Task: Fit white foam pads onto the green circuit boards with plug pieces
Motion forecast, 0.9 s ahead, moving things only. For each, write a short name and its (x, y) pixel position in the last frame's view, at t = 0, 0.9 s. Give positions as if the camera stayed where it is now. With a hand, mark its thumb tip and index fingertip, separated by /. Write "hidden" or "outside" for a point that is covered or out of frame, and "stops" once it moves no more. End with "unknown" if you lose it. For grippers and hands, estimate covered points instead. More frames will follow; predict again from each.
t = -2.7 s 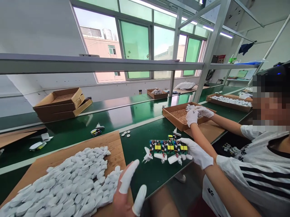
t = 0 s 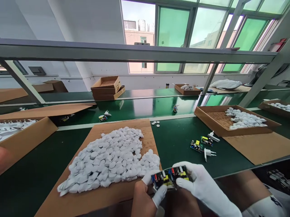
green circuit board with white plug: (161, 180) (166, 203)
green circuit board with white plug: (179, 175) (186, 195)
left hand: (168, 184)/(165, 177) (169, 215)/(168, 196)
right hand: (175, 180)/(170, 173) (192, 208)/(182, 199)

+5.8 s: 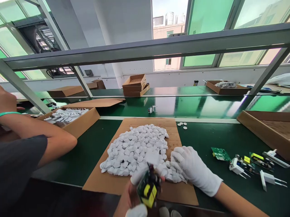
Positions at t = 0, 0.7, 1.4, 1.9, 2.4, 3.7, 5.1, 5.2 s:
green circuit board with white plug: (149, 187) (167, 116) (177, 133) (178, 131) (182, 134) (188, 134) (183, 136) (184, 132)
round white foam pad: hidden hidden (183, 135) (180, 136) hidden (186, 140) hidden hidden
left hand: (140, 176)/(148, 166) (170, 122)/(170, 114) (178, 141)/(181, 130) (179, 138)/(181, 130) (183, 141)/(186, 140) (185, 146)/(187, 138) (178, 145)/(186, 140) (178, 146)/(185, 139)
right hand: (173, 158)/(174, 161) (173, 135)/(175, 145) (186, 138)/(185, 130) (180, 135)/(187, 121) (180, 139)/(176, 127) (188, 132)/(181, 127) (178, 141)/(176, 132) (179, 139)/(177, 131)

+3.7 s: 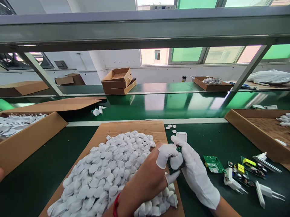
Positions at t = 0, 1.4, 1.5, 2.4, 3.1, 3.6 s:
green circuit board with white plug: (179, 151) (174, 153) (174, 148) (169, 154) (142, 133) (149, 137)
round white foam pad: (177, 161) hidden hidden hidden (143, 133) (150, 138)
left hand: (176, 170)/(179, 161) (167, 168)/(177, 163) (167, 168)/(177, 161) (162, 143)/(164, 142) (138, 128)/(145, 126) (145, 130)/(154, 128)
right hand: (180, 148)/(171, 139) (166, 163)/(165, 145) (168, 159)/(166, 143) (174, 146)/(169, 142) (162, 188)/(149, 168) (171, 174)/(161, 172)

